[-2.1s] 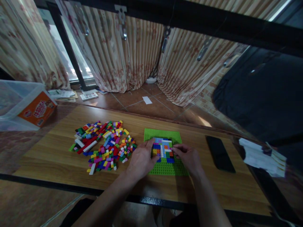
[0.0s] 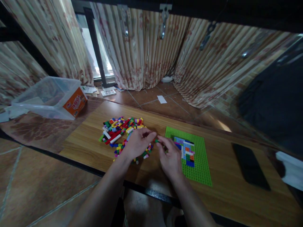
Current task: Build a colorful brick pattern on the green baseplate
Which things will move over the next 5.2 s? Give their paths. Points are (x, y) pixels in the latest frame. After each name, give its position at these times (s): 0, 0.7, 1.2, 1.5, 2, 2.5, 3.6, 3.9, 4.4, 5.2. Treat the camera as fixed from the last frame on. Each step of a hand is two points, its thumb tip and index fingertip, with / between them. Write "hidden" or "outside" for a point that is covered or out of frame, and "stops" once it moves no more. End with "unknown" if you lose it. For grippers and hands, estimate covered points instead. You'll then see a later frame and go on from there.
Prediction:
small green brick: (157, 141) (188, 143) (194, 151) (187, 151) (187, 151) (187, 151) (180, 149) (178, 149) (182, 151) (193, 152)
left hand: (156, 134)/(153, 139) (169, 138)/(164, 147) (172, 148)/(170, 152) (173, 150)/(173, 153) (172, 150)/(173, 152) (178, 157)/(181, 159) (174, 150)/(179, 150) (175, 150)/(181, 151) (181, 152)/(186, 154) (175, 153)/(175, 141)
right hand: (159, 144)/(156, 138) (191, 146)/(187, 142) (195, 152)/(191, 151) (191, 155)/(186, 154) (189, 153)/(185, 153) (188, 151)/(187, 151) (188, 150)/(184, 147) (181, 152)/(177, 148) (186, 152)/(183, 152) (195, 153)/(193, 152)

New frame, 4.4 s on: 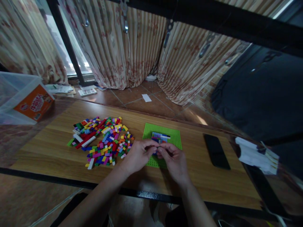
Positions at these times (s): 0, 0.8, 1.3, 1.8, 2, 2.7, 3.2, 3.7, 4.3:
small green brick: (157, 147) (169, 146) (168, 146) stops
left hand: (156, 148)/(161, 149) (153, 150)/(153, 138) (152, 151)/(153, 136) (152, 151)/(153, 133) (152, 151)/(153, 134) (115, 131)/(121, 125) (129, 131)/(129, 129) (129, 129)/(129, 131) (129, 130)/(132, 130)
right hand: (160, 148)/(158, 147) (171, 147)/(170, 146) (169, 146)/(169, 146) (169, 146)/(170, 147) (176, 143)/(175, 145) (176, 139)/(176, 141) (175, 138)/(174, 140) stops

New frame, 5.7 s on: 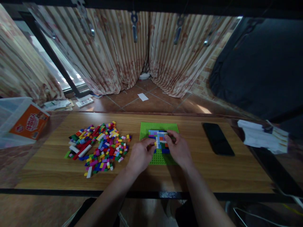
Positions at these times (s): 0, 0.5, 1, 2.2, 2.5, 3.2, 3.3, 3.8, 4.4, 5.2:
long yellow brick: hidden hidden hidden hidden hidden (138, 142) (139, 143) (136, 132) (136, 135) (134, 133)
left hand: (154, 147)/(158, 143) (154, 148)/(158, 148) (142, 142)/(147, 140) (118, 137)/(119, 134) (117, 138)/(120, 131) (142, 146)/(144, 131) (143, 145)/(145, 131) (137, 137)/(137, 129) (140, 137)/(138, 144) (138, 136)/(137, 140)
right hand: (166, 136)/(166, 132) (162, 139)/(163, 133) (161, 140)/(164, 135) (160, 141)/(165, 136) (160, 141)/(165, 136) (142, 143)/(141, 142) (142, 141)/(141, 144) (140, 140)/(141, 140) (138, 139)/(141, 145) (140, 138)/(141, 141)

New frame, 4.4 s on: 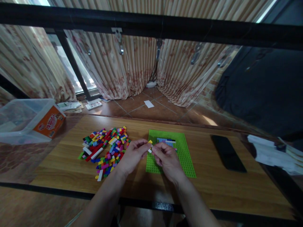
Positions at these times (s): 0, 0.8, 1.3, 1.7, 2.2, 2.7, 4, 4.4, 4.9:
long yellow brick: (150, 143) (148, 140) (152, 144) (129, 134) (124, 135) (138, 146) (174, 149) (175, 150) (172, 150)
small white brick: (150, 151) (150, 143) hidden hidden hidden hidden hidden hidden hidden
left hand: (154, 145)/(151, 151) (152, 143)/(150, 147) (156, 147)/(153, 149) (132, 137)/(130, 139) (124, 136)/(125, 138) (139, 143)/(136, 148) (157, 150)/(157, 153) (148, 148)/(148, 154) (152, 149)/(152, 155)
right hand: (153, 147)/(154, 152) (154, 146)/(154, 149) (153, 144)/(153, 149) (144, 150)/(144, 155) (135, 155)/(133, 150) (143, 150)/(139, 143) (178, 150)/(175, 150) (179, 152)/(176, 152) (178, 153)/(175, 153)

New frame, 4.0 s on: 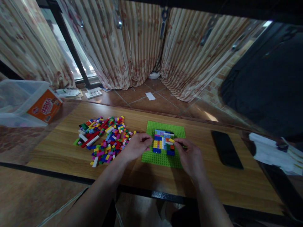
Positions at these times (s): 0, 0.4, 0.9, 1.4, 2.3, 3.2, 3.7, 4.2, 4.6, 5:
tiny pale brick: hidden hidden hidden hidden hidden (111, 161) (111, 161) (113, 156) (133, 143) (140, 140)
left hand: (154, 141)/(153, 144) (145, 138)/(144, 144) (148, 139)/(148, 146) (163, 150)/(167, 141) (158, 144)/(159, 134) (111, 120)/(112, 117) (99, 119)/(100, 116) (113, 122)/(115, 125) (141, 141)/(141, 146) (146, 140)/(146, 142)
right hand: (175, 142)/(172, 142) (176, 144)/(173, 144) (175, 145)/(172, 145) (173, 145)/(173, 144) (188, 135)/(187, 141) (130, 159)/(127, 160) (114, 166)/(116, 164) (123, 155)/(122, 156) (140, 144)/(139, 144) (146, 140)/(146, 140)

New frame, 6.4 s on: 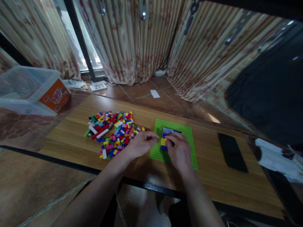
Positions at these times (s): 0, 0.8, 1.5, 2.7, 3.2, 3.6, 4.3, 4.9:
left hand: (157, 143)/(161, 141) (163, 151)/(170, 144) (163, 150)/(170, 146) (158, 141)/(164, 140) (160, 145)/(166, 142) (161, 145)/(166, 142) (160, 144)/(163, 142) (144, 132)/(146, 128)
right hand: (169, 140)/(163, 139) (171, 136)/(171, 135) (173, 136)/(172, 134) (167, 139)/(164, 139) (170, 136)/(169, 136) (169, 135)/(167, 137) (169, 136)/(167, 139) (174, 135)/(171, 137)

